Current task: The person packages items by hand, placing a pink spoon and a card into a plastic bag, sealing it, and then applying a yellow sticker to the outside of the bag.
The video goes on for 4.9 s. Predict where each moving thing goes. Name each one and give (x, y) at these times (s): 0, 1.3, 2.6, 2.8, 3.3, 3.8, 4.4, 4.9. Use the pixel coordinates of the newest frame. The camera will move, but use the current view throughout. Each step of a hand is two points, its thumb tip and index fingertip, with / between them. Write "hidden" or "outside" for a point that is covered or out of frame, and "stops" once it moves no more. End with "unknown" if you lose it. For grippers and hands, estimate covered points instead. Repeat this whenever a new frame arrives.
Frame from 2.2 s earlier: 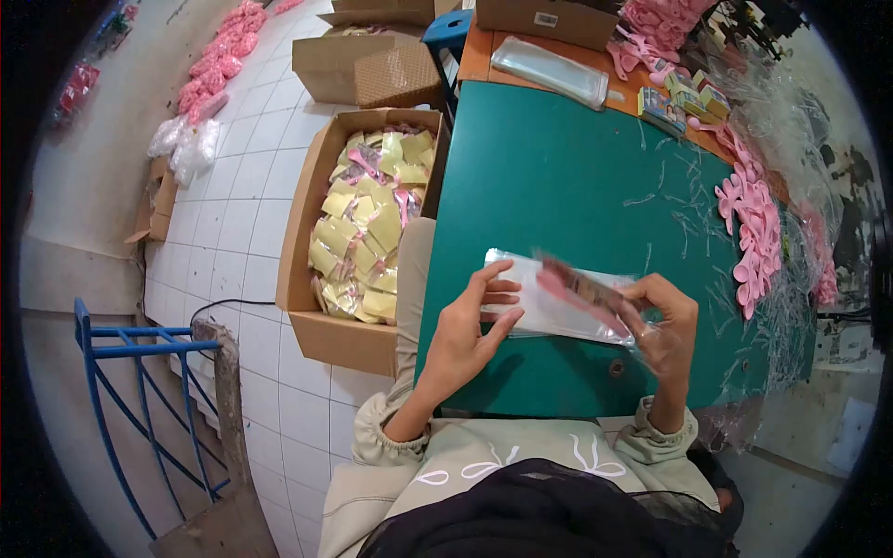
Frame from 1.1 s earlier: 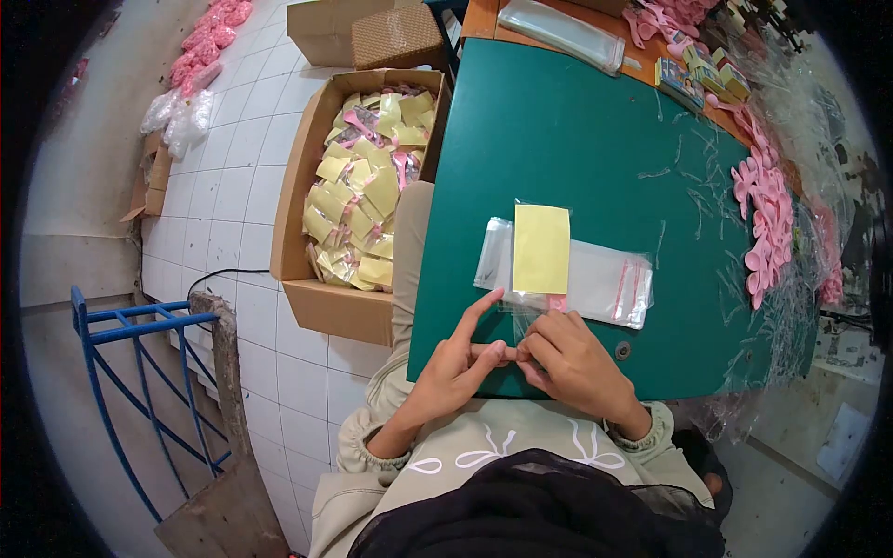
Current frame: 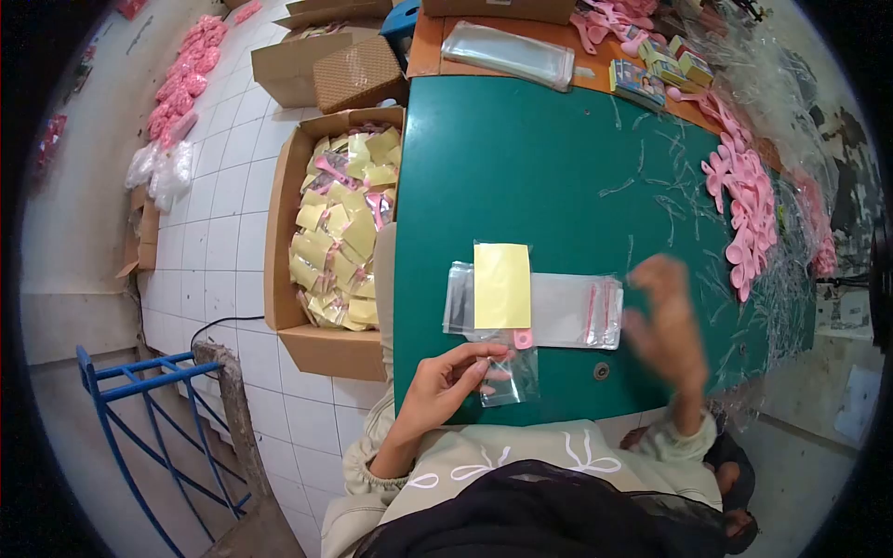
pile of pink spoons: (744, 206) (744, 206) (725, 191) (710, 182) stops
pink plastic spoon: hidden hidden hidden hidden hidden hidden (718, 176) (639, 275)
left hand: (483, 363)/(501, 349) (486, 358)/(476, 349) (312, 298)/(308, 288) (320, 291)/(318, 280) (299, 303)/(298, 291) (303, 279)/(299, 262) (560, 284)/(562, 259) (565, 275)/(564, 261)
right hand: (634, 315)/(638, 279) (536, 338)/(545, 333) (745, 189)/(741, 176) (726, 183)/(717, 170) (745, 175)/(747, 166) (681, 172)/(684, 164) (735, 180)/(732, 163) (675, 260)/(684, 246)

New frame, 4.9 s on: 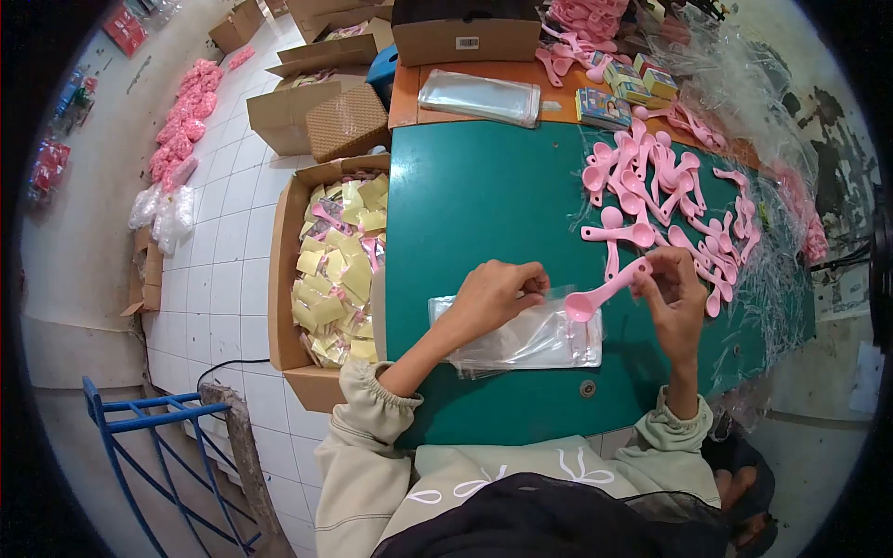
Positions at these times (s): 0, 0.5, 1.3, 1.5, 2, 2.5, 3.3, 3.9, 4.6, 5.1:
pink plastic spoon: (606, 292) (594, 300) (580, 292) (569, 299) (539, 310) (543, 288) (525, 299) (461, 313) (446, 305) (450, 325)
clear plastic bag: (523, 329) (508, 316) (503, 331) (502, 341) (520, 317) (530, 284) (524, 282) (460, 288) (444, 279) (457, 297)
picture card with yellow back: hidden hidden hidden hidden hidden hidden hidden (602, 100) (608, 106) (653, 113)
left hand: (540, 301)/(539, 287) (524, 274)/(520, 271) (536, 302)/(546, 303) (533, 295)/(542, 304) (531, 294)/(551, 304) (526, 264)/(555, 266) (520, 258)/(552, 263) (441, 271)/(482, 270) (410, 263)/(454, 266) (431, 277)/(472, 282)
right hand: (640, 273)/(647, 258) (626, 285)/(631, 276) (619, 263)/(629, 246) (606, 272)/(620, 254) (588, 282)/(593, 267) (597, 280)/(573, 258) (591, 285)/(559, 271) (696, 123)/(690, 116) (630, 100)/(636, 96) (676, 104)/(675, 90)

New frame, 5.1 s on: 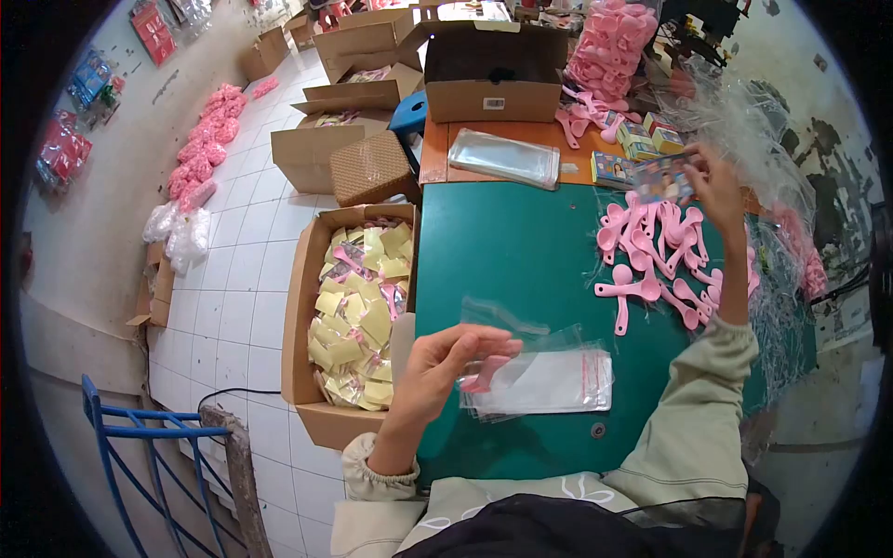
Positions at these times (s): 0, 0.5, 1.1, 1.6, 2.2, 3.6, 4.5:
pink plastic spoon: (487, 372) (495, 378) (509, 397) (509, 419) (530, 405) (509, 384) (511, 385)
clear plastic bag: (494, 349) (512, 368) (533, 380) (526, 399) (537, 397) (494, 373) (494, 372)
picture card with yellow back: (661, 179) (574, 333) (555, 371) (539, 393) (532, 388) (491, 348) (490, 349)
left hand: (474, 332)/(506, 336) (511, 341)/(529, 351) (530, 371)/(544, 345) (517, 397)/(511, 325) (479, 405)/(475, 342) (476, 409)/(466, 372) (480, 417)/(492, 404)
right hand: (682, 170)/(682, 156) (612, 314)/(606, 299) (574, 360)/(589, 341) (553, 390)/(568, 381) (562, 389)/(567, 380) (543, 450)/(546, 434) (563, 433)/(556, 427)

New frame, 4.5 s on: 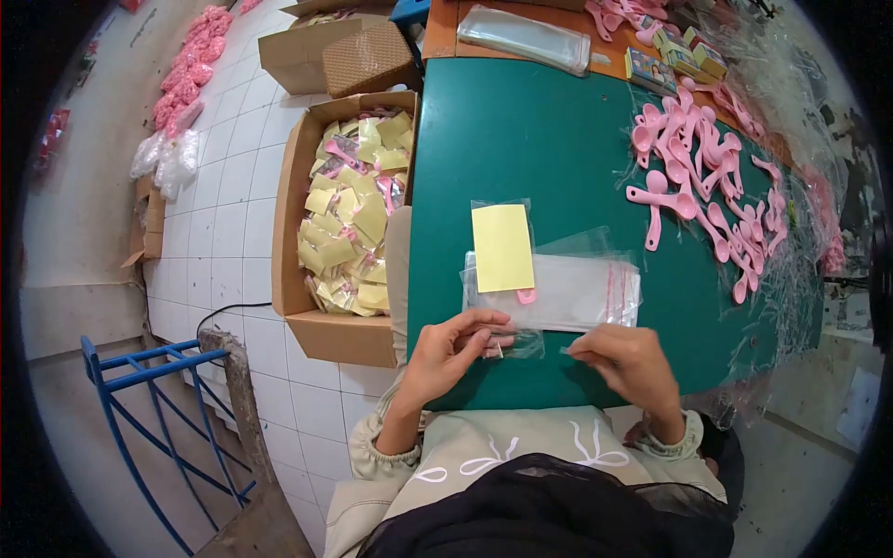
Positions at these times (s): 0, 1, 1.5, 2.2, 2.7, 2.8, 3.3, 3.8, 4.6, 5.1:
pink plastic spoon: (526, 294) (535, 327) (537, 341) (532, 352) hidden hidden hidden hidden hidden hidden
clear plastic bag: (507, 276) (516, 312) (507, 306) (500, 325) (335, 237) (350, 221) stops
picture card with yellow back: (502, 248) (509, 281) (506, 299) (499, 318) (335, 234) (350, 221) stops
pink plastic spoon: (661, 199) (661, 199) (661, 199) (661, 199) (655, 197) (653, 203) (655, 213) (731, 199) (642, 250) (605, 254)
clear plastic bag: hidden hidden hidden hidden (543, 281) (543, 281) (558, 283) (553, 286) (545, 291) (576, 265)
left hand: (487, 332)/(501, 316) (488, 356)/(489, 332) (499, 361)/(493, 352) (492, 369)/(484, 332) (364, 270)/(335, 227) (472, 267)/(454, 219) (572, 268)/(571, 248) (568, 255)/(568, 242) (578, 260)/(581, 233) (575, 238)/(588, 243)
right hand: (585, 361)/(579, 353) (541, 348)/(543, 337) (544, 339)/(545, 334) (547, 343)/(540, 316) (649, 214)/(644, 195) (645, 211)/(639, 192) (649, 219)/(639, 195) (755, 190)/(762, 174) (680, 236)/(703, 223) (653, 264)/(661, 233)

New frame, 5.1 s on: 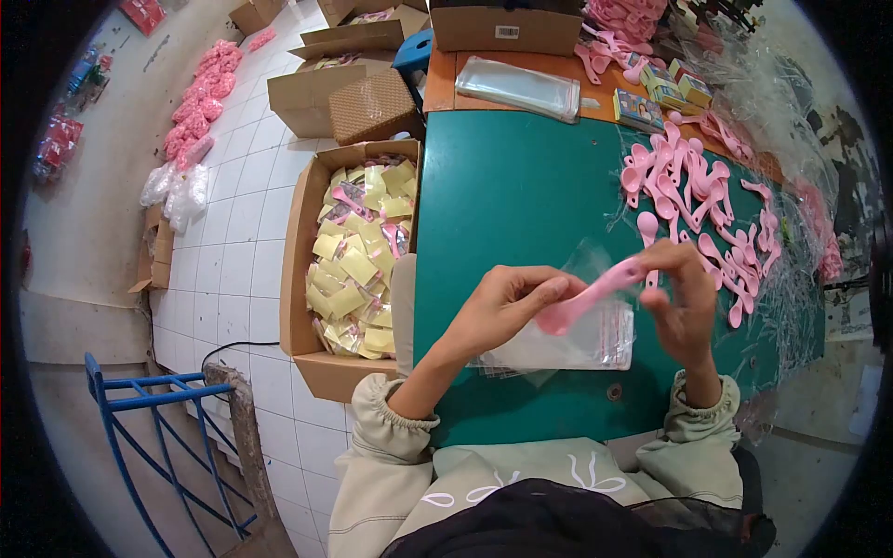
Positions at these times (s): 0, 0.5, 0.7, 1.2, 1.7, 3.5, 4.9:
pink plastic spoon: (590, 296) (526, 321) (527, 308) (526, 314) (513, 313) (527, 322) (540, 339)
clear plastic bag: (565, 307) (534, 301) (535, 290) (541, 295) (537, 279) (553, 301) (562, 320)
picture card with yellow back: (638, 107) (638, 107) (638, 104) (649, 101) (628, 233) (566, 294) (559, 320)
left hand: (564, 282)/(578, 286) (514, 279)/(547, 287) (510, 272)/(543, 283) (516, 278)/(547, 286) (520, 261)/(543, 261) (524, 288)/(534, 282) (548, 315)/(558, 275)
right hand: (633, 302)/(642, 272) (657, 100)/(669, 106) (652, 105)/(662, 112) (674, 99)/(676, 102) (685, 190)/(678, 181) (709, 127)/(707, 116) (585, 319)/(599, 304)

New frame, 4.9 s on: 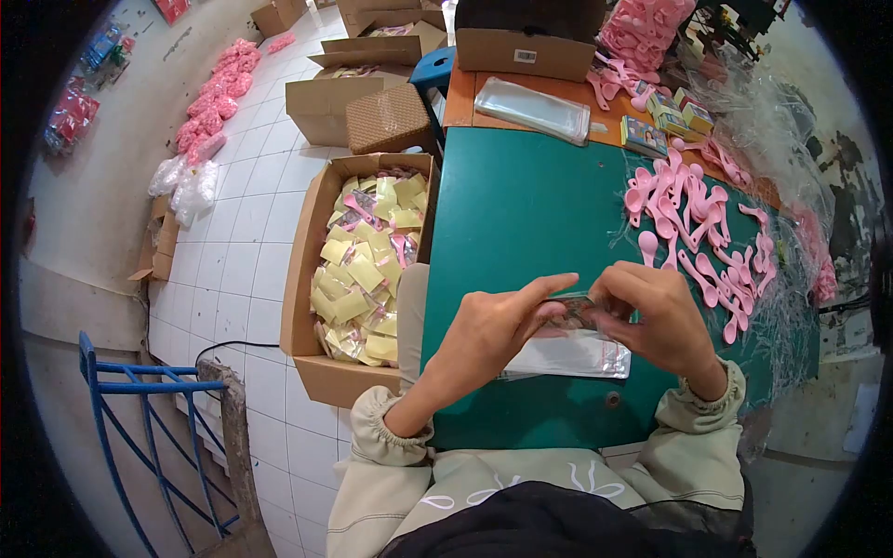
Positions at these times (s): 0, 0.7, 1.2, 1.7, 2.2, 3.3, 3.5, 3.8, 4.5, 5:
pink plastic spoon: (551, 332) (555, 335) (560, 311) (544, 338) (545, 344) (541, 348) (542, 350) (538, 354) (536, 355) (541, 380)
clear plastic bag: (572, 314) (578, 326) (578, 323) (526, 321) (526, 323) (522, 327) (521, 327) (519, 333) (520, 337) (524, 365)
picture card with yellow back: (572, 308) (564, 320) (557, 297) (527, 297) (525, 304) (522, 307) (522, 309) (519, 312) (520, 311) (521, 336)
left hand: (557, 313)/(568, 277) (512, 336)/(512, 271) (503, 344)/(488, 292) (496, 384)/(490, 340) (497, 370)/(489, 327) (483, 381)/(481, 339) (497, 378)/(477, 329) (502, 378)/(477, 325) (495, 384)/(508, 370) (497, 408)/(499, 385)
right hand: (592, 317)/(605, 302) (596, 321)/(606, 316) (587, 335)/(594, 315) (520, 397)/(525, 381) (511, 405)/(513, 396) (514, 413)/(514, 398) (512, 412)/(511, 400) (538, 415)/(535, 401) (570, 392)/(577, 352) (542, 399)/(551, 391)

